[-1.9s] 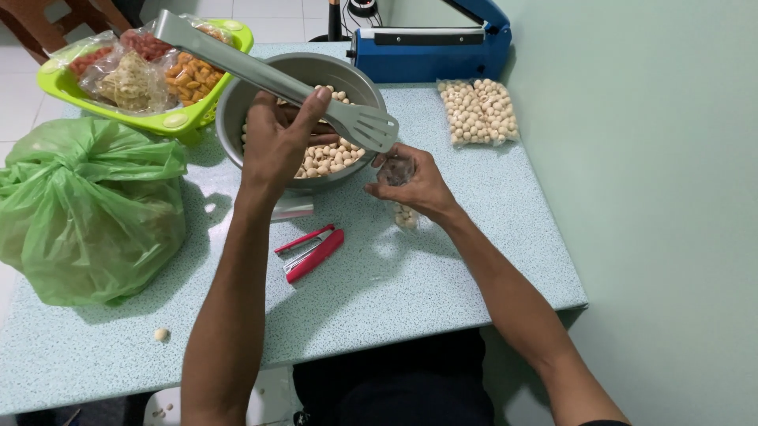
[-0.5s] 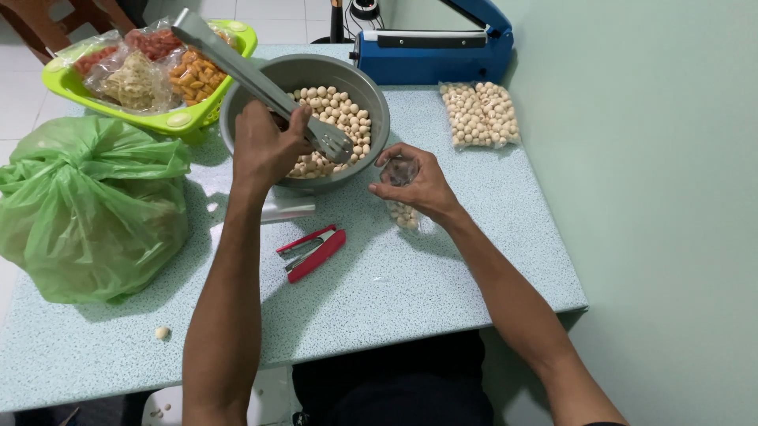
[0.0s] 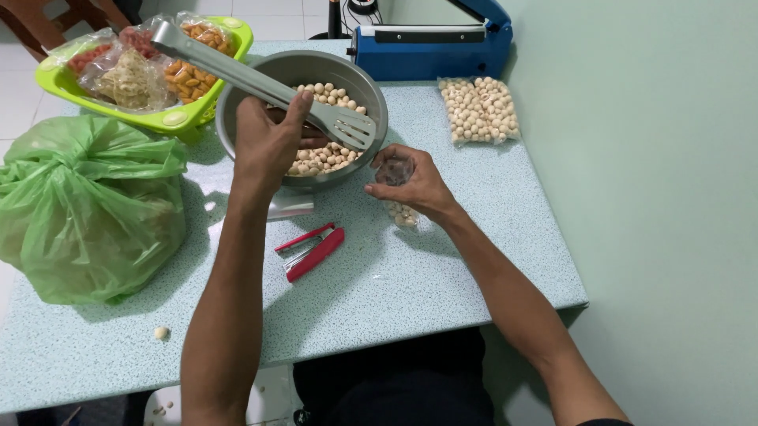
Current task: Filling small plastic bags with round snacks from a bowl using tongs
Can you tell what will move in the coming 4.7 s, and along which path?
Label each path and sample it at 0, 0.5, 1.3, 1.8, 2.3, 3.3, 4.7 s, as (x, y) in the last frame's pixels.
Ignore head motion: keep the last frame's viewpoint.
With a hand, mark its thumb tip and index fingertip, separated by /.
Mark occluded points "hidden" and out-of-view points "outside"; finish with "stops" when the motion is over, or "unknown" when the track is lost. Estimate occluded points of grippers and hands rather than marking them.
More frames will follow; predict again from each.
metal tongs: (270, 90) (296, 93) (301, 91) (289, 127) (315, 185) (303, 179) (310, 77)
round cream snack ball: hidden (374, 162) (313, 220) hidden hidden (360, 187) hidden
left hand: (298, 90)/(288, 102) (336, 105)/(319, 106) (351, 106)/(329, 101) (320, 182)/(307, 160) (313, 220)/(307, 196) (340, 201)/(339, 175) (334, 111)/(314, 97)

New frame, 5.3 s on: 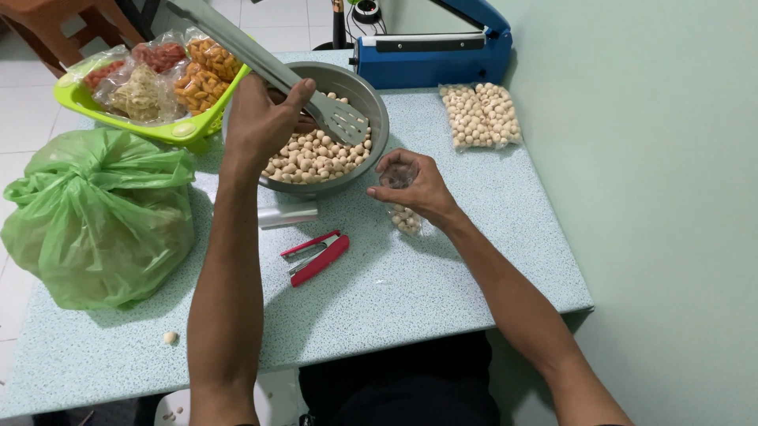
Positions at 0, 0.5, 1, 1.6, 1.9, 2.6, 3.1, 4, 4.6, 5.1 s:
metal tongs: (280, 76) (325, 82) (287, 80) (286, 92) (274, 88) (283, 79) (322, 81) (292, 93) (272, 89) (299, 84)
left hand: (313, 85)/(301, 91) (360, 99)/(353, 102) (322, 98)/(283, 83) (323, 113)/(301, 116) (308, 94)/(300, 121) (315, 89)/(318, 98) (358, 96)/(355, 103) (315, 117)/(295, 105) (301, 94)/(292, 108) (336, 94)/(333, 118)

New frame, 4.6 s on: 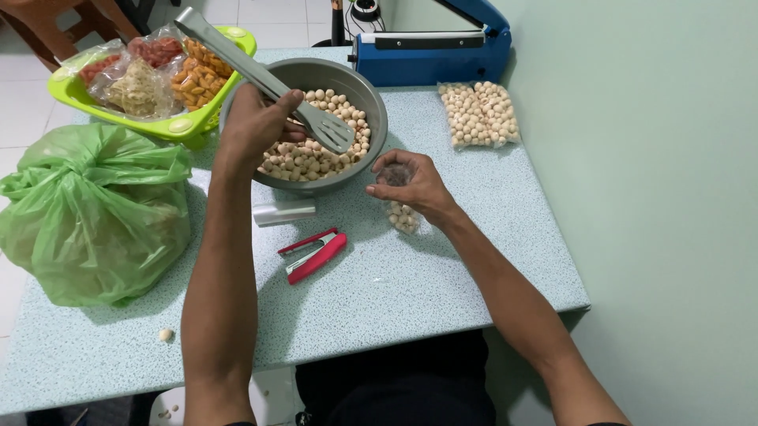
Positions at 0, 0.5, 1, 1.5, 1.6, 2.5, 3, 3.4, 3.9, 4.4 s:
metal tongs: (270, 85) (298, 80) (321, 79) (386, 182) (398, 205) (318, 245) (387, 90) (357, 69) (318, 83) (315, 84)
small clear plastic bag partly filled with snacks: (399, 200) (398, 200) (399, 200) (412, 194) (416, 209) (408, 194) (409, 195) (411, 193) (408, 195) (403, 198)
left hand: (300, 90)/(290, 105) (335, 90)/(332, 115) (354, 94)/(346, 102) (371, 238)/(373, 213) (383, 258)/(390, 221) (337, 281)/(341, 256) (409, 137)/(400, 98) (386, 97)/(354, 42) (341, 121)/(327, 98) (341, 119)/(304, 88)
right hand: (368, 192)/(373, 174) (370, 192)/(373, 170) (371, 189)/(373, 157) (388, 170)/(393, 153) (387, 173)/(399, 149) (377, 178)/(384, 158) (379, 182)/(386, 167) (380, 182)/(387, 158) (377, 185)/(379, 160) (368, 189)/(373, 162)

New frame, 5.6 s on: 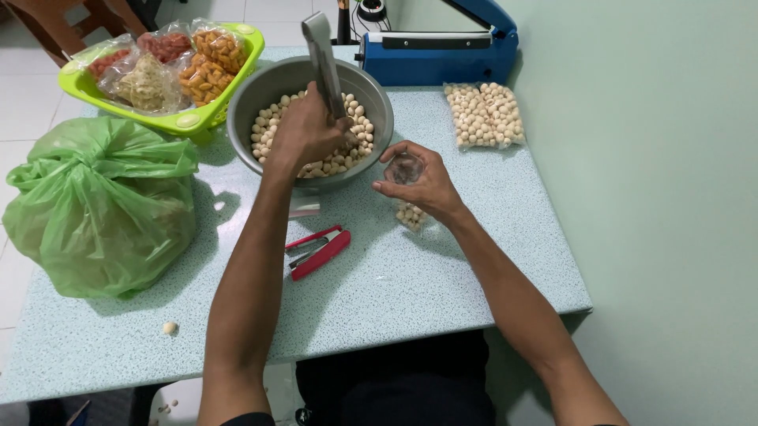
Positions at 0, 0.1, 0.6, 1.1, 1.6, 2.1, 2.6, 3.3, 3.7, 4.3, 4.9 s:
metal tongs: (330, 85) (315, 81) (282, 79) (287, 80) (334, 75) (302, 71) (283, 84) (302, 73) (337, 76) (308, 85) (285, 88)
left hand: (352, 126)/(334, 108) (343, 118)/(316, 95) (317, 93)/(312, 97) (315, 84)/(297, 84) (366, 88)/(343, 84) (331, 99)/(279, 65) (318, 95)/(281, 95) (340, 80)/(338, 91) (366, 82)/(348, 93) (335, 117)/(316, 98) (317, 93)/(310, 111)

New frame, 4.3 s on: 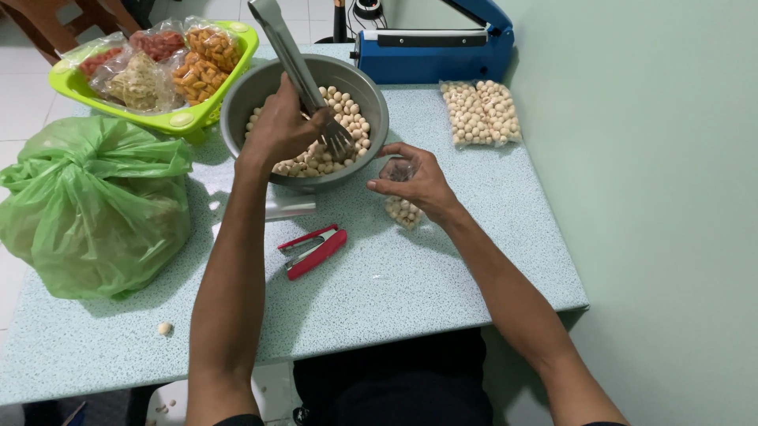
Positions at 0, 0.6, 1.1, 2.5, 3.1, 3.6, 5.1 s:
metal tongs: (303, 83) (279, 86) (289, 82) (360, 108) (394, 171) (347, 101) (262, 68)
left hand: (331, 115)/(312, 96) (312, 92)/(306, 109) (317, 89)/(298, 86) (383, 149)/(373, 117) (378, 214)/(390, 185) (366, 154)/(380, 130) (302, 86)/(261, 72)
right hand: (371, 185)/(376, 158) (370, 186)/(378, 165) (367, 193)/(373, 169) (386, 169)/(392, 152) (384, 171)/(390, 152) (373, 176)/(379, 157) (373, 187)/(381, 164)

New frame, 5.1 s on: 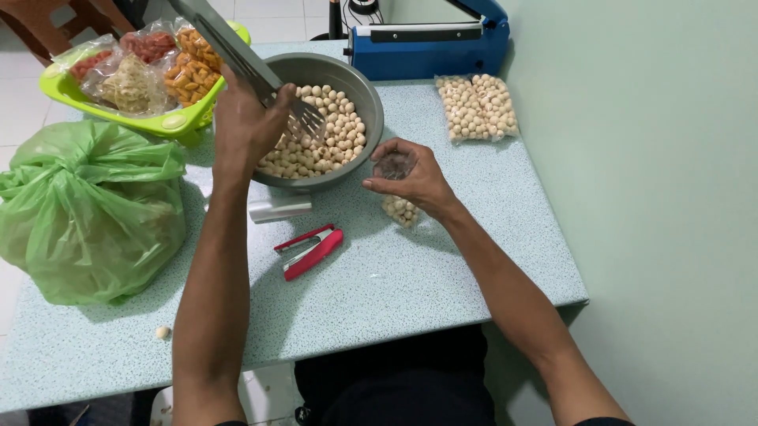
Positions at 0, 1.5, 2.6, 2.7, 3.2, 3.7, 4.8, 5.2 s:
metal tongs: (251, 69) (308, 77) (318, 68) (325, 75) (342, 80) (390, 103) (358, 81) (333, 75)
left hand: (293, 86)/(251, 72) (341, 86)/(322, 85) (354, 102)/(329, 84) (363, 109)/(337, 86) (375, 122)/(355, 89) (397, 154)/(388, 91) (378, 134)/(363, 82) (375, 125)/(349, 70)
right hand: (367, 186)/(375, 162) (366, 188)/(371, 148) (375, 180)/(384, 149) (375, 179)/(384, 146) (374, 179)/(384, 137) (375, 179)/(384, 136) (372, 186)/(381, 140) (372, 186)/(377, 149)

